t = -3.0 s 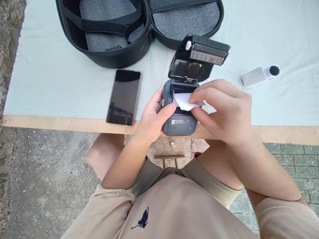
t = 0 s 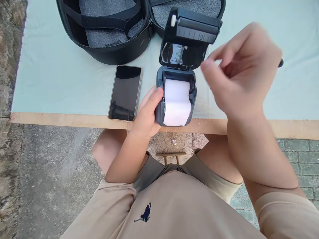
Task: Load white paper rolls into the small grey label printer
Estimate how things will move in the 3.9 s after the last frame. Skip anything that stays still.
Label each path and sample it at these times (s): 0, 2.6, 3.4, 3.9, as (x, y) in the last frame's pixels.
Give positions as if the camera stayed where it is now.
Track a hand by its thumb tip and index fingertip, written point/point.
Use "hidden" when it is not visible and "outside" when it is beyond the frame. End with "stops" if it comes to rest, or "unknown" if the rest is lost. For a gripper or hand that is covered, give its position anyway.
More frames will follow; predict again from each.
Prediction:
white paper roll with narrow core: (177, 98) hidden (225, 81) (225, 81)
white paper roll with wide black core: (281, 63) (248, 70) (178, 94) (179, 100)
left hand: (159, 87)/(173, 87) (163, 86)/(176, 85) (162, 87)/(168, 83) (179, 109)/(155, 68)
right hand: (200, 65)/(218, 71) (209, 95)/(230, 40) (184, 100)/(183, 104) (202, 57)/(199, 22)

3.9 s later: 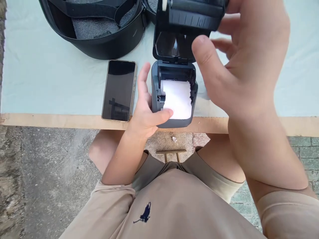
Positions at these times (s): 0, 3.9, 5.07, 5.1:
small grey label printer: (174, 92) (178, 95) (172, 98) (171, 97)
white paper roll with narrow core: (230, 75) (230, 75) (186, 87) (187, 87)
white paper roll with wide black core: (176, 98) (257, 67) stops
left hand: (177, 108)/(150, 62) (160, 83)/(174, 76) (163, 85)/(173, 80) (163, 84)/(173, 80)
right hand: (202, 47)/(199, 1) (233, 81)/(244, 54) (183, 93)/(178, 76) (182, 92)/(178, 77)

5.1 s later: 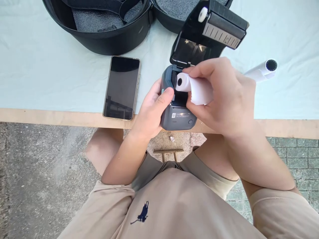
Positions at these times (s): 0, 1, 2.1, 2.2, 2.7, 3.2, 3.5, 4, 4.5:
small grey label printer: (178, 97) (181, 93) (184, 95) (184, 95) (183, 95) (194, 89) (193, 89) (189, 88) (188, 91)
white paper roll with narrow core: (194, 87) (182, 97) (185, 104) (185, 104) (185, 117) (197, 117) (195, 114) (190, 113) (189, 115)
left hand: (171, 83)/(181, 80) (180, 95)/(173, 75) (185, 111)/(171, 65) (185, 111)/(170, 65) (183, 118)/(171, 68) (169, 96)/(162, 66) (132, 98)/(95, 60) (137, 93)/(111, 57) (114, 86)/(104, 70)
right hand: (189, 92)/(187, 77) (199, 92)/(204, 72) (233, 46)/(223, 15) (220, 63)/(209, 42) (194, 96)/(195, 59) (202, 98)/(209, 53) (200, 96)/(207, 56) (195, 99)/(203, 60) (194, 100)/(200, 61)

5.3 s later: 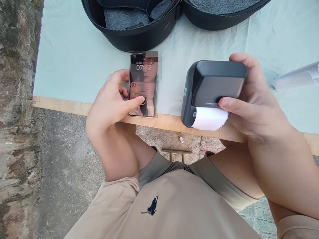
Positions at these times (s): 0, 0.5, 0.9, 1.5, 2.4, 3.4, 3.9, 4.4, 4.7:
left hand: (143, 97)/(136, 74) (129, 83)/(127, 71) (130, 85)/(129, 72) (133, 81)/(129, 73) unknown

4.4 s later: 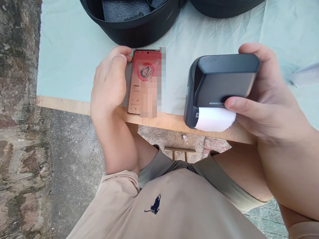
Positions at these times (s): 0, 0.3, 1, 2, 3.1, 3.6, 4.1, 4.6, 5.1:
smartphone: (144, 82) (144, 82) (144, 82) (144, 82) (144, 83) (145, 82) (145, 82) (145, 82) (150, 79)
left hand: (120, 59)/(136, 52) (124, 61)/(140, 52) (130, 78)/(125, 61) (136, 90)/(129, 70) (137, 97)/(129, 71) (136, 95)/(126, 70) (134, 94)/(126, 71) (157, 96)/(136, 45) (159, 85)/(139, 35)

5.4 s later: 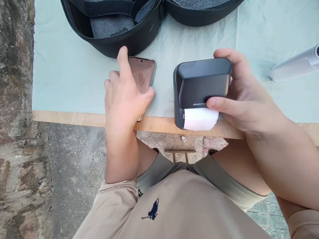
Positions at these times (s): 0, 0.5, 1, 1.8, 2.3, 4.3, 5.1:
white paper roll with narrow core: (200, 119) (201, 119) (201, 120) (202, 120) (202, 121) (202, 116) (205, 99)
left hand: (149, 91)/(126, 47) (153, 95)/(125, 49) (113, 76)/(106, 61) (149, 97)/(125, 53) (148, 91)/(124, 56) (169, 74)/(202, 71) (185, 83)/(199, 77)

